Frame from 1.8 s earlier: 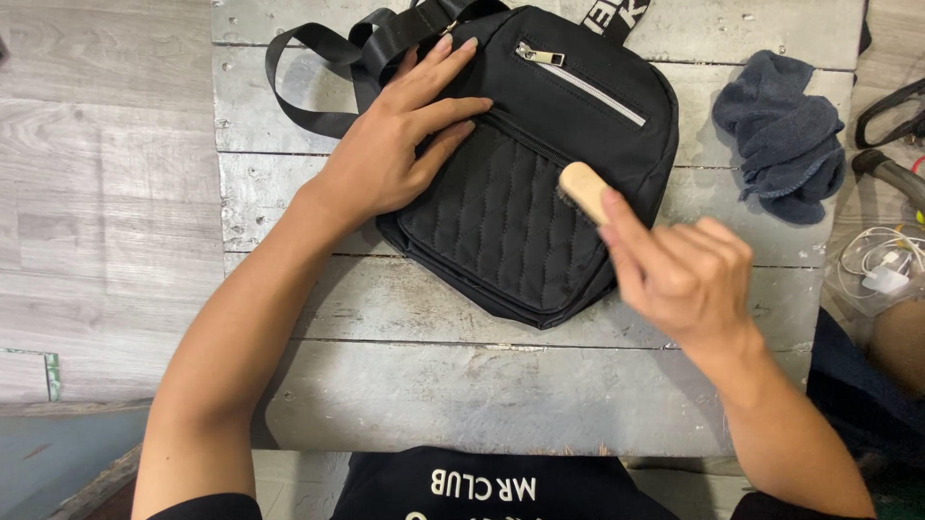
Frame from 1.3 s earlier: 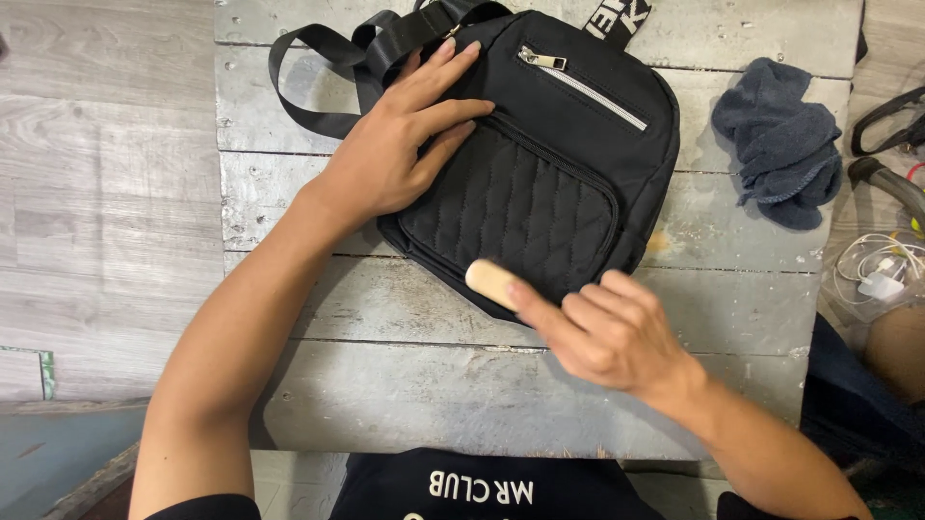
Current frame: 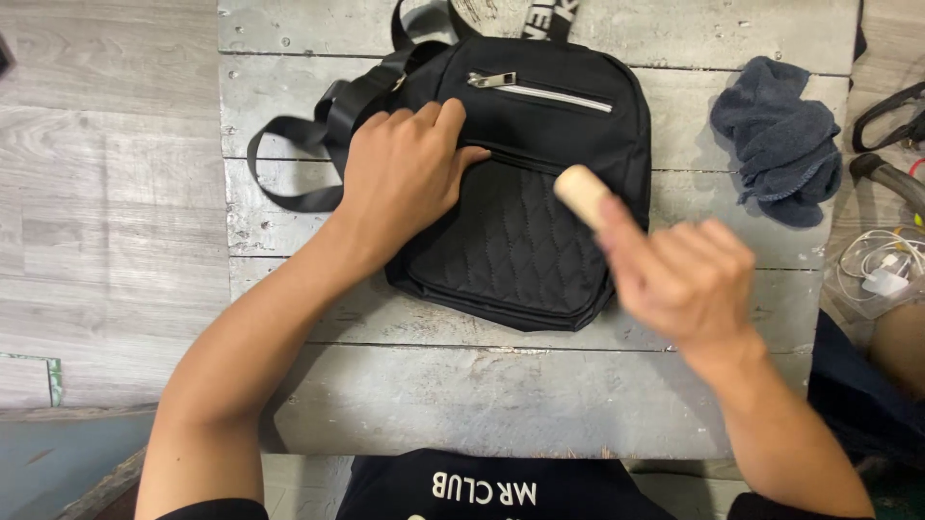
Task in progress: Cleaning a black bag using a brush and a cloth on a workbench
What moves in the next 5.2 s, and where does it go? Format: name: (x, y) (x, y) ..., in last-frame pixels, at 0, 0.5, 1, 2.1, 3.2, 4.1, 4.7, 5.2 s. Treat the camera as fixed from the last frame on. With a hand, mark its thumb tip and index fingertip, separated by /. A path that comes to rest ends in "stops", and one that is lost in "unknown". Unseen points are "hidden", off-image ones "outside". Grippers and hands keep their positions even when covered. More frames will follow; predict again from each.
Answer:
wooden brush: (598, 211) (527, 270) (564, 229) (572, 192) (632, 179) (517, 295) (616, 190) (515, 283)
left hand: (483, 149)/(442, 142) (464, 183)/(431, 200) (461, 180)/(433, 196) (474, 209)/(438, 231) (461, 186)/(416, 231) (459, 182)/(409, 230) stops
right hand: (604, 226)/(608, 198) (545, 296)/(528, 265) (571, 249)/(573, 204) (568, 216)/(582, 160) (644, 194)/(644, 170) (533, 299)/(519, 286) (627, 203)/(619, 179) (520, 301)/(517, 275)

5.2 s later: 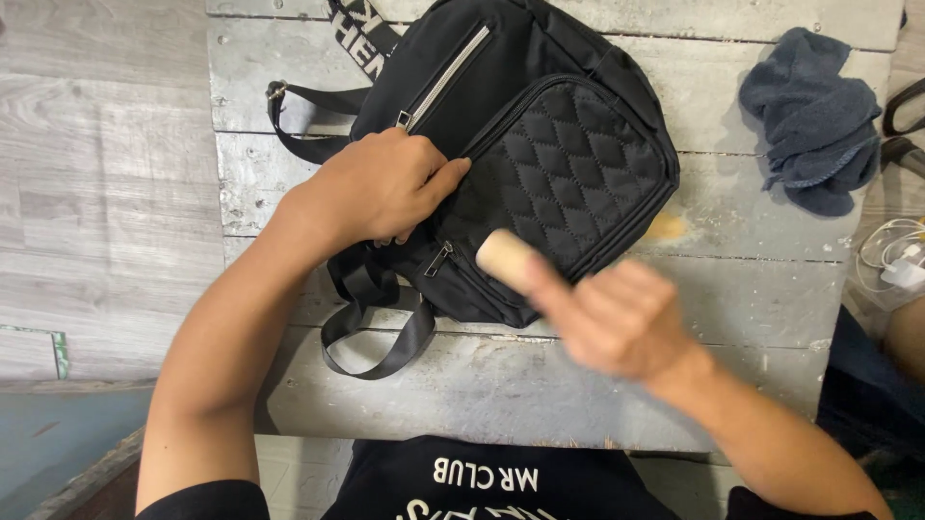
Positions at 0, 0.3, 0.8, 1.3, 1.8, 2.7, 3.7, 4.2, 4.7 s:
black quilted backpack: (512, 156) (511, 158) (513, 159) (523, 178) (560, 240) (576, 252) (579, 249) stops
wooden brush: (526, 273) (596, 201) (522, 278) (620, 176) (532, 241) (584, 144) (547, 173) (523, 194) (532, 182)
left hand: (467, 162)/(409, 217) (467, 164)/(405, 219) (472, 168)/(414, 210) (458, 94)/(453, 26) (503, 137)/(529, 83) (467, 79)/(539, 90) (465, 83)/(540, 90) (448, 72)/(521, 41) (441, 75)/(535, 57)
right hand: (530, 292)/(528, 266) (587, 235)/(614, 179) (537, 292)/(529, 273) (636, 193)/(627, 162) (564, 252)/(534, 222) (604, 165)/(594, 126) (582, 185)/(549, 151) (563, 211)/(523, 173) (591, 188)/(530, 162)

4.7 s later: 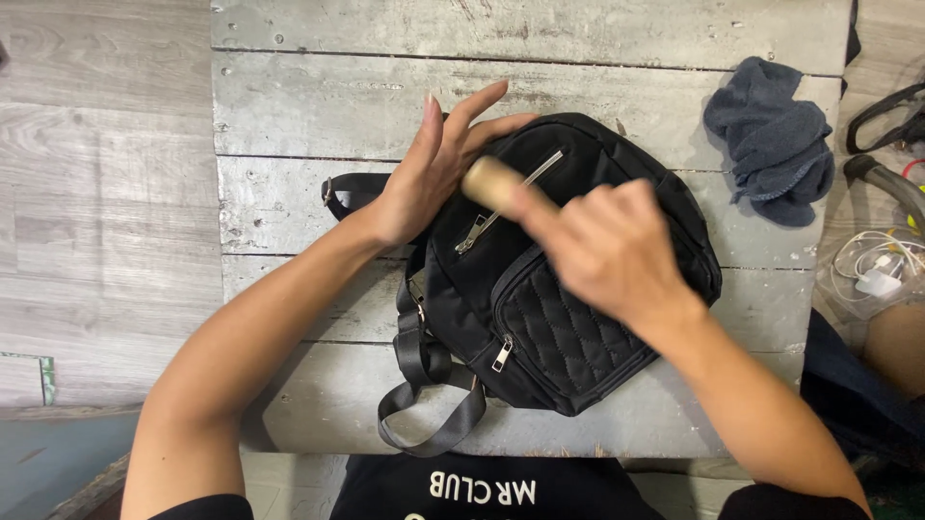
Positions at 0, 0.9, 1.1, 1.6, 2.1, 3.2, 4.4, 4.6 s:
wooden brush: (515, 198) (504, 276) (547, 227) (526, 263) (515, 286) (545, 284) (616, 206) (529, 290)
left hand: (428, 102)/(514, 86) (505, 170)/(528, 121) stops
right hand: (569, 203)/(512, 179) (543, 278)/(496, 265) (571, 232)/(552, 212) (566, 262)/(517, 254) (559, 290)/(512, 276) (577, 296)/(547, 279) (631, 215)/(613, 198) (555, 296)/(522, 283)

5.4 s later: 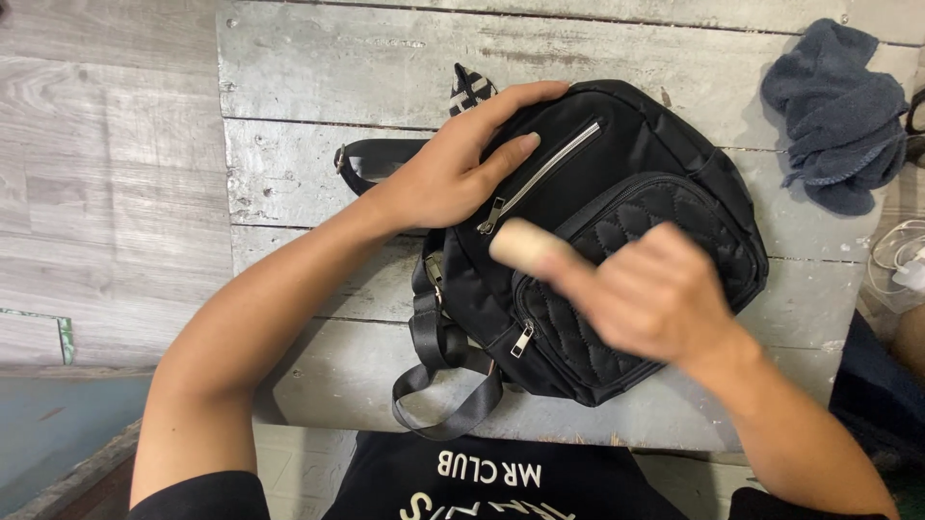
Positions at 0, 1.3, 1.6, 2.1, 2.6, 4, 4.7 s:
wooden brush: (545, 259) (554, 248) (618, 186) (528, 299) (632, 180) (647, 138) (551, 181)
left hand: (532, 140)/(561, 87) (530, 124)/(558, 96) (530, 126)/(558, 98) (532, 126)/(561, 101) (531, 126)/(560, 102) (529, 117)/(556, 80) (508, 85)/(562, 86)
right hand: (581, 262)/(552, 250) (591, 257)/(546, 242) (636, 207)/(617, 173) (559, 298)/(521, 289) (645, 204)/(632, 174) (655, 165)/(650, 129) (593, 198)/(543, 151)

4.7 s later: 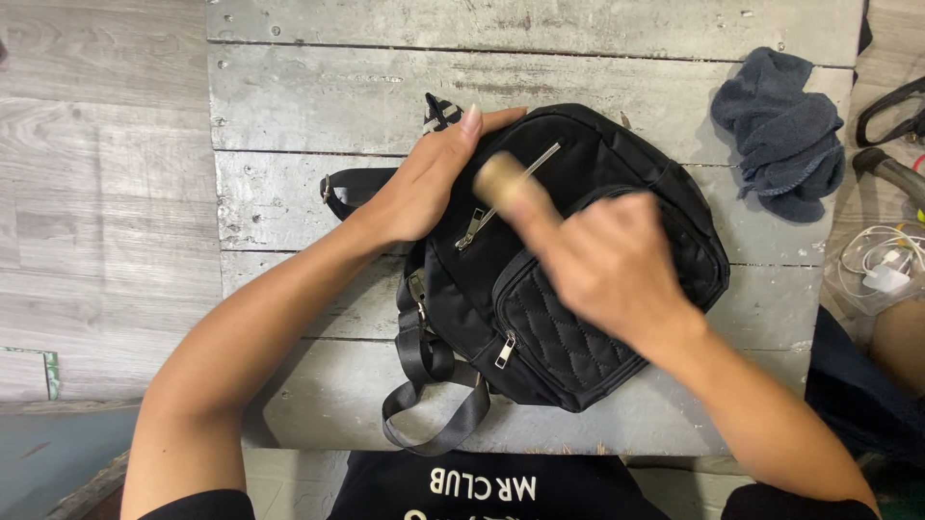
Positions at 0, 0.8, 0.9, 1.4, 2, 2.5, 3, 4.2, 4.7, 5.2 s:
wooden brush: (520, 198) (489, 291) (538, 216) (562, 215) (563, 224) (548, 238) (504, 296) (531, 258) (580, 209) (509, 289)
left hand: (474, 114)/(527, 113) (468, 109)/(528, 115) (472, 111)/(529, 115) (472, 114)/(526, 114) (501, 147)/(522, 113) stops
right hand: (561, 212)/(510, 171) (529, 301)/(479, 287) (598, 228)/(532, 208) (594, 230)/(560, 209) (597, 231)/(566, 220) (589, 249)/(541, 229) (537, 307)/(494, 295) (570, 258)/(527, 254) (602, 225)/(581, 205) (544, 303)/(501, 288)

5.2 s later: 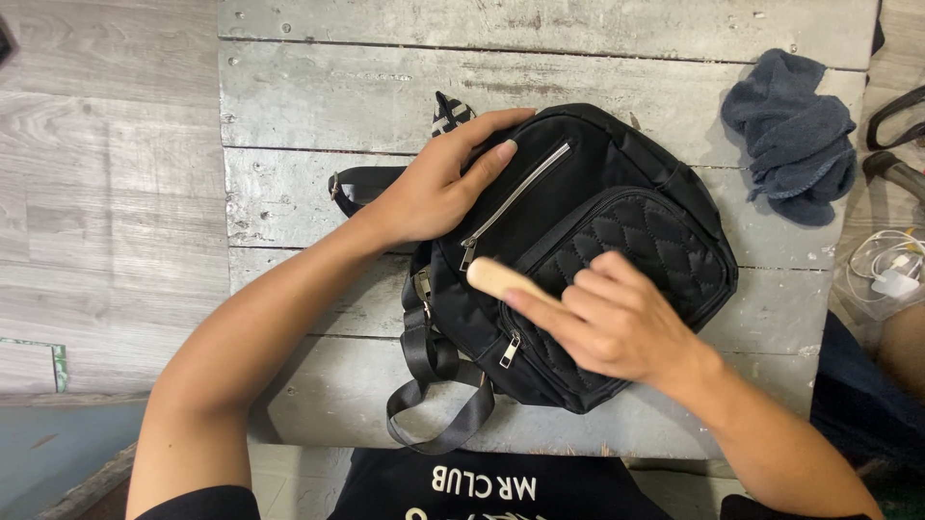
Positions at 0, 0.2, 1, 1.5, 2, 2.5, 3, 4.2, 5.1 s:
wooden brush: (516, 289) (596, 204) (570, 223) (562, 223) (473, 104) (483, 115) (487, 120) (494, 127) (494, 125)
dark blue cloth: (789, 136) (789, 136) (789, 136) (789, 136) (781, 110) (533, 172) (545, 156) (489, 237) (498, 202)
left hand: (512, 148)/(533, 114) (511, 148)/(535, 113) (519, 182)/(553, 130) (533, 237)/(526, 199) (509, 150)/(453, 139) (496, 161)/(471, 150) (492, 159)/(473, 144) (497, 160)/(469, 147) (493, 165)/(482, 144)
right hand: (550, 303)/(508, 287) (611, 221)/(587, 201) (594, 249)/(567, 225) (692, 252)/(755, 156) (784, 134)/(810, 90) (540, 220)/(508, 181) (543, 203)/(528, 167) (504, 271)/(492, 259) (525, 237)/(500, 217)

